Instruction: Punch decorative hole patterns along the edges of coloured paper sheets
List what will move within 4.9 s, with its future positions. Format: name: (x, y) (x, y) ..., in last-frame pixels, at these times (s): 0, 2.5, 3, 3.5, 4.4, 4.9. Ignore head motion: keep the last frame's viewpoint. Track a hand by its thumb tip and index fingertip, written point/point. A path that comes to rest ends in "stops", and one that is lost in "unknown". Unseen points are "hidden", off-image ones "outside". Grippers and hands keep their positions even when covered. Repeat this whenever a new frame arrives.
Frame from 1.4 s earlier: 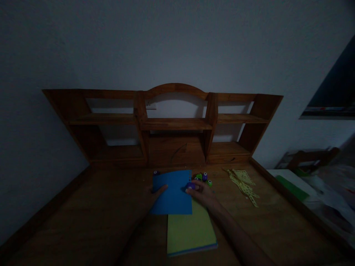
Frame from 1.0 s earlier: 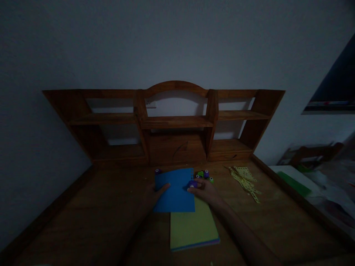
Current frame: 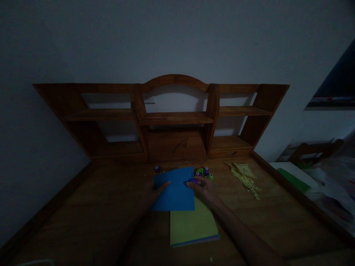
blue paper sheet: (174, 189) (170, 182) (158, 174) (145, 165) (140, 163) (140, 162)
purple craft punch: (193, 182) (207, 173) (202, 172) (192, 165) (192, 170) (192, 172)
right hand: (189, 184)/(189, 184) (208, 168)/(201, 173) (199, 171)/(200, 172) (193, 168)/(194, 165) (176, 177)/(175, 170) (168, 185)/(168, 182)

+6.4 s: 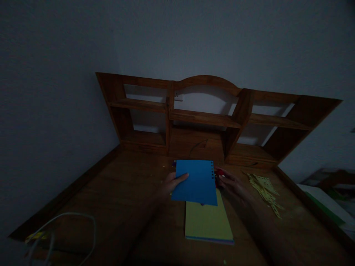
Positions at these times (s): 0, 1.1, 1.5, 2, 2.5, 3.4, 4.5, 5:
red craft punch: (220, 176) (218, 181) (218, 181) (217, 182) (217, 185) (218, 183) (216, 186) (215, 189)
right hand: (221, 177)/(217, 168) (218, 182)/(215, 180) (219, 181)/(216, 180) (216, 185)/(213, 180) (214, 189)/(215, 189) (217, 186)/(217, 190) (214, 189)/(213, 191) (214, 193)/(214, 196)

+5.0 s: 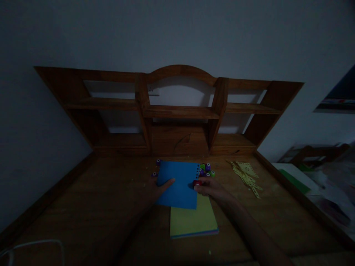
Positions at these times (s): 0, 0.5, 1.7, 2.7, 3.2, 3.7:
blue paper sheet: (177, 185) (177, 183) (178, 185) (178, 185) (180, 177) (183, 172)
right hand: (196, 189)/(197, 191) (194, 188)/(193, 189) (195, 189)/(192, 188) (196, 187)/(195, 189) (196, 181)/(195, 183) (198, 176)/(199, 183)

